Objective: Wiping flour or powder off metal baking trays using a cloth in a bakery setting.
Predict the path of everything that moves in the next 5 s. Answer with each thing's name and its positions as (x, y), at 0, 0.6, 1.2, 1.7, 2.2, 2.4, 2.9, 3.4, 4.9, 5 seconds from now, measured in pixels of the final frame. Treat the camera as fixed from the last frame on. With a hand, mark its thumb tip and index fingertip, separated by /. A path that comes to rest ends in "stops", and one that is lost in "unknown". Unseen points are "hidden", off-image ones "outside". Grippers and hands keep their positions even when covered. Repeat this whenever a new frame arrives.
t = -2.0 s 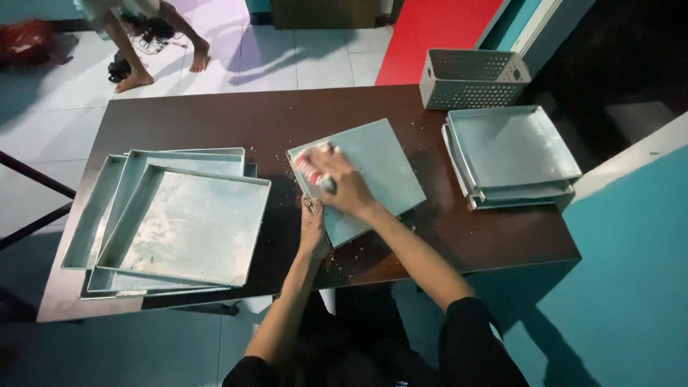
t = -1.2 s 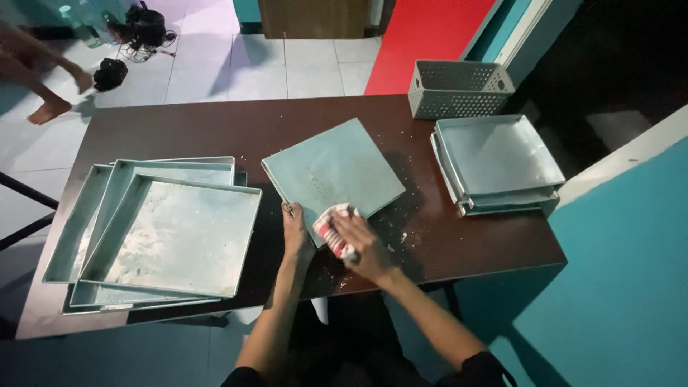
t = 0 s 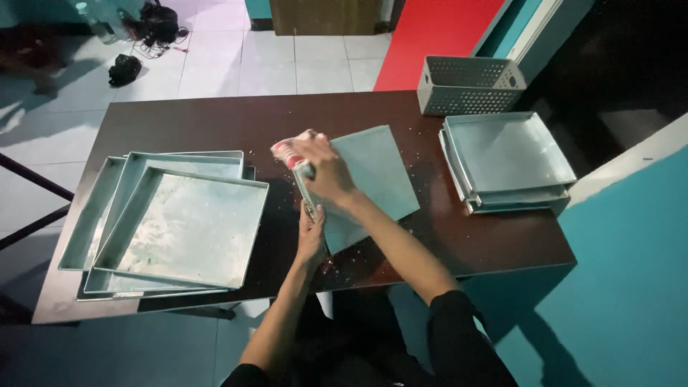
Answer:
square metal baking tray: (353, 187) (337, 189) (333, 168) (333, 168) (328, 166) (330, 162) (328, 167) (329, 163) (339, 173) (339, 173)
red and white cloth: (296, 154) (367, 127) (353, 205) (388, 162) (369, 173) (384, 154) (377, 166) (343, 211) (371, 156) (343, 176)
left hand: (323, 205)/(313, 190) (303, 207)/(299, 191) (304, 195)/(306, 198) (308, 194)/(308, 193) (320, 203)/(287, 191) (295, 189)/(294, 183) (312, 189)/(294, 184) (319, 189)/(303, 177) (325, 193)/(306, 180) (330, 189)/(304, 178)
right hand: (300, 171)/(289, 146) (363, 131)/(366, 119) (353, 223)/(351, 199) (381, 172)/(388, 154) (361, 179)/(367, 161) (375, 162)/(384, 147) (371, 180)/(377, 157) (343, 226)/(337, 204) (369, 174)/(369, 151) (345, 190)/(339, 173)

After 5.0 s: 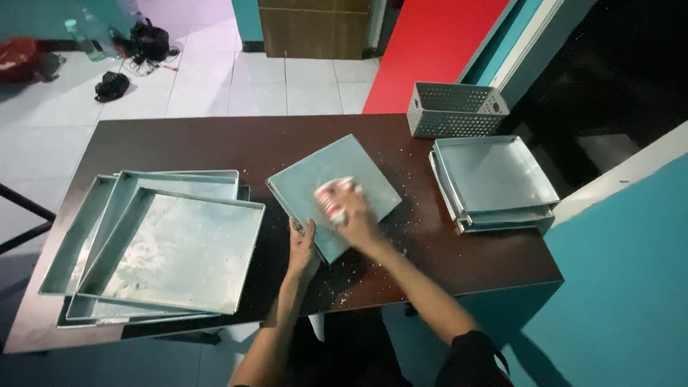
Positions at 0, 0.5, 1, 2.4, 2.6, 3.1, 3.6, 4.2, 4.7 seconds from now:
square metal baking tray: (334, 197) (341, 197) (354, 203) (341, 206) (348, 203) (350, 202) (351, 195) (344, 191) (333, 187)
red and white cloth: (338, 199) (322, 197) (297, 187) (326, 195) (344, 164) (330, 227) (328, 226) (341, 253) (365, 203)
left hand: (326, 213)/(300, 200) (322, 216)/(305, 199) (321, 227)/(303, 204) (318, 219)/(295, 207) (320, 224)/(310, 203) (291, 216)/(312, 189) (296, 212)/(316, 204) (300, 211)/(314, 208) (311, 210)/(297, 202)
right hand: (339, 213)/(333, 196) (323, 218)/(312, 191) (298, 207)/(287, 183) (328, 208)/(319, 191) (349, 183)/(340, 160) (325, 242)/(314, 223) (317, 242)/(310, 223) (325, 272)/(324, 244) (363, 206)/(355, 192)

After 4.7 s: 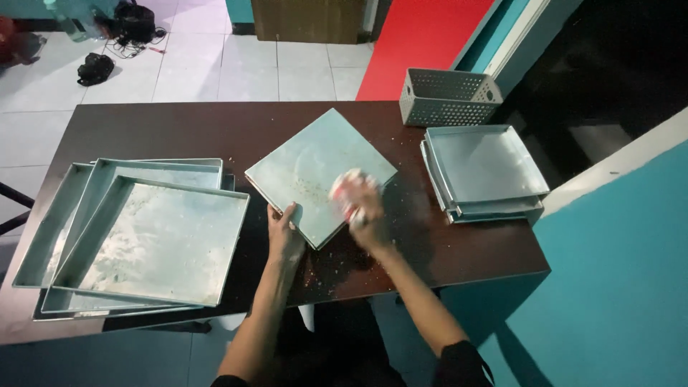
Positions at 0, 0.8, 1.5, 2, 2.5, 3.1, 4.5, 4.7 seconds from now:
square metal baking tray: (321, 177) (310, 176) (338, 192) (344, 199) (341, 194) (336, 193) (328, 178) (325, 185)
red and white cloth: (354, 195) (369, 152) (348, 122) (339, 142) (285, 185) (309, 184) (333, 244) (351, 190)
left hand: (299, 201)/(284, 193) (305, 202)/(290, 198) (332, 214)/(298, 194) (326, 222)/(294, 202) (317, 225)/(314, 205) (307, 214)/(291, 196) (305, 198)/(294, 190) (299, 204)/(290, 195)
right hand: (352, 197)/(344, 182) (363, 161)/(369, 149) (348, 131)/(344, 117) (337, 152)/(330, 140) (273, 205)/(267, 191) (309, 221)/(294, 184) (327, 260)/(316, 242) (351, 205)/(345, 180)

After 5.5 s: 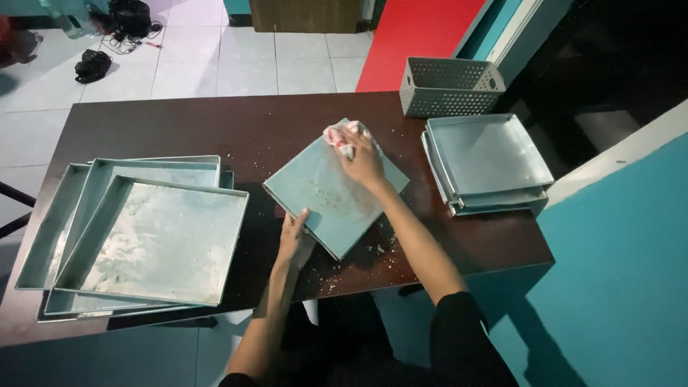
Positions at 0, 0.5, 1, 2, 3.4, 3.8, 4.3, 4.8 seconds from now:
square metal baking tray: (338, 188) (338, 194) (328, 179) (322, 182) (319, 180) (336, 194) (331, 199) (316, 181)
red and white cloth: (345, 139) (317, 210) (330, 236) (349, 199) (334, 212) (324, 149) (341, 129) (327, 230)
left hand: (311, 204)/(298, 192) (303, 202)/(306, 190) (301, 204)/(303, 200) (306, 208)/(297, 197) (299, 202)/(301, 197) (318, 217)/(312, 200) (309, 217)/(298, 197) (287, 212)/(280, 200)
right hand: (331, 146)/(335, 129) (311, 235)/(304, 210) (344, 263)/(317, 237) (351, 216)/(337, 194) (329, 225)/(319, 208) (324, 166)/(321, 143) (332, 136)/(334, 117) (320, 272)/(311, 228)

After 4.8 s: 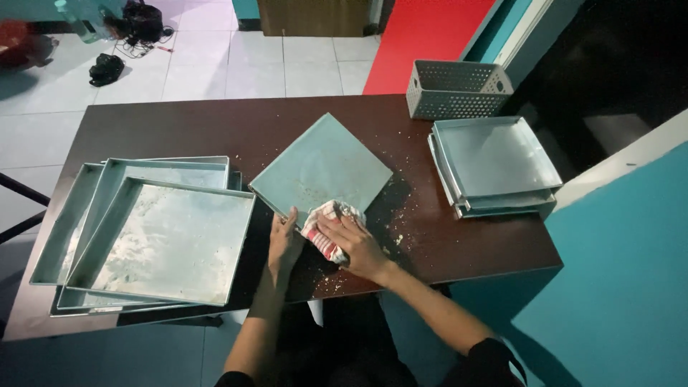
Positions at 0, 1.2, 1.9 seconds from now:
square metal baking tray: (321, 181) (341, 186) (335, 194)
red and white cloth: (331, 229) (339, 154) (335, 129)
left hand: (292, 210)/(286, 199) (318, 213)/(310, 195) (308, 218)/(305, 199)
right hand: (324, 271)/(316, 227) (342, 168)/(336, 149) (334, 140)/(330, 118)

